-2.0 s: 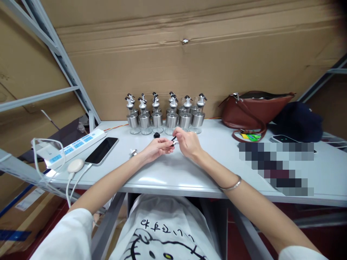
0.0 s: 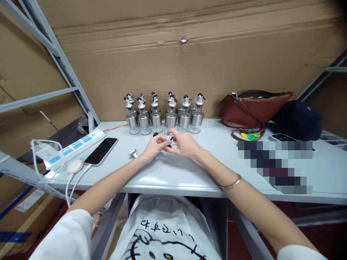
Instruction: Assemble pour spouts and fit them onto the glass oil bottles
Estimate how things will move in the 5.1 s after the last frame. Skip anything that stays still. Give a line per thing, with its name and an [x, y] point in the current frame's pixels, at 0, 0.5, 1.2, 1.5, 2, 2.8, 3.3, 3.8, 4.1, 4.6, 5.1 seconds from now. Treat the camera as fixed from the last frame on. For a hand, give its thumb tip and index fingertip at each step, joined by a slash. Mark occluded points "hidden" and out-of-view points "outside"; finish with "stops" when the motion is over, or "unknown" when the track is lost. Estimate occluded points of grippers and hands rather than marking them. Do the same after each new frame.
right hand: [165, 147]/[167, 136] [167, 145]/[167, 135] [167, 147]/[167, 135] [167, 146]/[167, 133] [167, 148]/[166, 137] [167, 148]/[169, 142] [167, 146]/[169, 137] [169, 149]/[166, 135] [168, 149]/[165, 130] [166, 146]/[168, 125] [165, 148]/[168, 136]

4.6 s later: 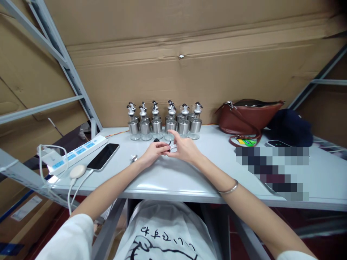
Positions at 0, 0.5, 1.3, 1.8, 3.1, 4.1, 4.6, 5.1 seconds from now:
right hand: [166, 151]/[168, 131] [165, 153]/[168, 141] [165, 155]/[171, 148] [166, 151]/[171, 142] [168, 150]/[170, 142] [168, 151]/[171, 145] [167, 149]/[176, 145] [169, 148]/[174, 143]

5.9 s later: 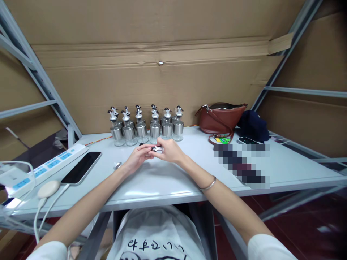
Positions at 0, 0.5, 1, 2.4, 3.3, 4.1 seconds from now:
silver pour spout with black lever and stopper: [157, 149] [163, 141] [170, 135] [198, 116] [153, 134] [149, 141]
glass oil bottle with steel sleeve: hidden hidden hidden [156, 78] [151, 163] [150, 167]
left hand: [153, 149]/[156, 147] [156, 117]/[161, 113] [168, 107]/[167, 104] [146, 49]/[142, 34] [157, 153]/[144, 144] [155, 158]/[148, 140]
right hand: [149, 151]/[158, 149] [157, 140]/[155, 138] [163, 132]/[161, 136] [191, 120]/[191, 110] [153, 143]/[151, 134] [150, 151]/[146, 141]

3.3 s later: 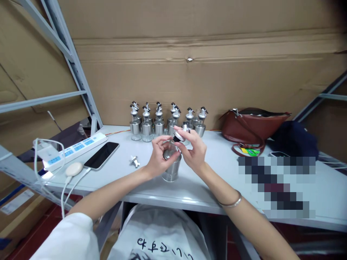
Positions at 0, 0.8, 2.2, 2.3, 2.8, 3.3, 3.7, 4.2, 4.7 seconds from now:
silver pour spout with black lever and stopper: [181, 133] [176, 141] [197, 108] [191, 110] [190, 113] stops
glass oil bottle with steel sleeve: [171, 163] [171, 167] [194, 130] [187, 132] stops
silver pour spout body: [135, 161] [135, 161] [135, 161] [135, 161] [135, 161] [152, 163] [166, 165] [168, 154] [171, 157]
left hand: [178, 154]/[167, 142] [176, 158]/[171, 138] [178, 162]/[178, 146] [180, 165]/[182, 151] [179, 169]/[184, 162] [143, 163]/[153, 160] [163, 167]/[164, 164] [172, 157]/[169, 152] [174, 162]/[172, 155]
right hand: [177, 143]/[177, 132] [173, 151]/[171, 140] [191, 116]/[196, 102] [190, 117]/[192, 104] [187, 124]/[190, 108] [189, 132]/[183, 130] [193, 133]/[187, 133] [173, 151]/[174, 155] [173, 152]/[172, 152]

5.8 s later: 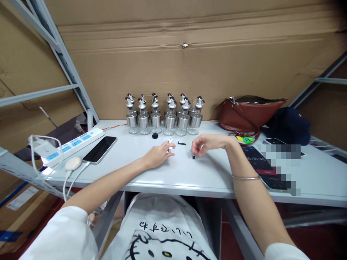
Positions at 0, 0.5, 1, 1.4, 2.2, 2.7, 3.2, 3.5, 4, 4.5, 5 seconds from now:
small black spout cap: [194, 157] [190, 153] [182, 132] [173, 138] [171, 138] [176, 143] [176, 143] [176, 143] [175, 141] [172, 141] [168, 140]
left hand: [172, 154]/[174, 148] [172, 154]/[174, 148] [170, 152]/[172, 146] [171, 152]/[172, 146] [172, 154]/[173, 147] [174, 160]/[174, 152] [175, 160]/[176, 151] [173, 158]/[173, 149] [173, 155]/[175, 149] [175, 160]/[177, 152] [173, 156]/[175, 150]
right hand: [199, 158]/[195, 155] [191, 157]/[191, 155] [181, 132]/[182, 133] [173, 135]/[174, 138] [174, 138]/[169, 138] [176, 144]/[169, 144] [177, 145]/[171, 145] [178, 144]/[172, 144] [175, 137]/[174, 141] [170, 140]/[172, 141] [180, 142]/[181, 142]

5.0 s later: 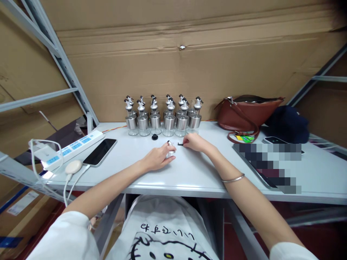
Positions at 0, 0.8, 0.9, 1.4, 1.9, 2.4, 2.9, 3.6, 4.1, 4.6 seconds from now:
black spout lever: [181, 144] [172, 138] [172, 138] [172, 137] [173, 140] [177, 147] [175, 147] [171, 139] stops
left hand: [173, 157]/[174, 151] [174, 156]/[175, 149] [174, 156]/[175, 148] [173, 153]/[174, 145] [174, 157]/[175, 148] [174, 164]/[178, 155] [174, 162]/[177, 155] [172, 154]/[174, 146] [173, 155]/[175, 147] [171, 150]/[168, 137]
right hand: [180, 143]/[181, 142] [174, 141]/[179, 141] [174, 142]/[179, 141] [173, 143]/[179, 142] [177, 143]/[179, 144] [181, 151]/[171, 150] [179, 151]/[170, 148] [175, 147]/[168, 144] [175, 144]/[168, 144] [174, 141]/[170, 145]

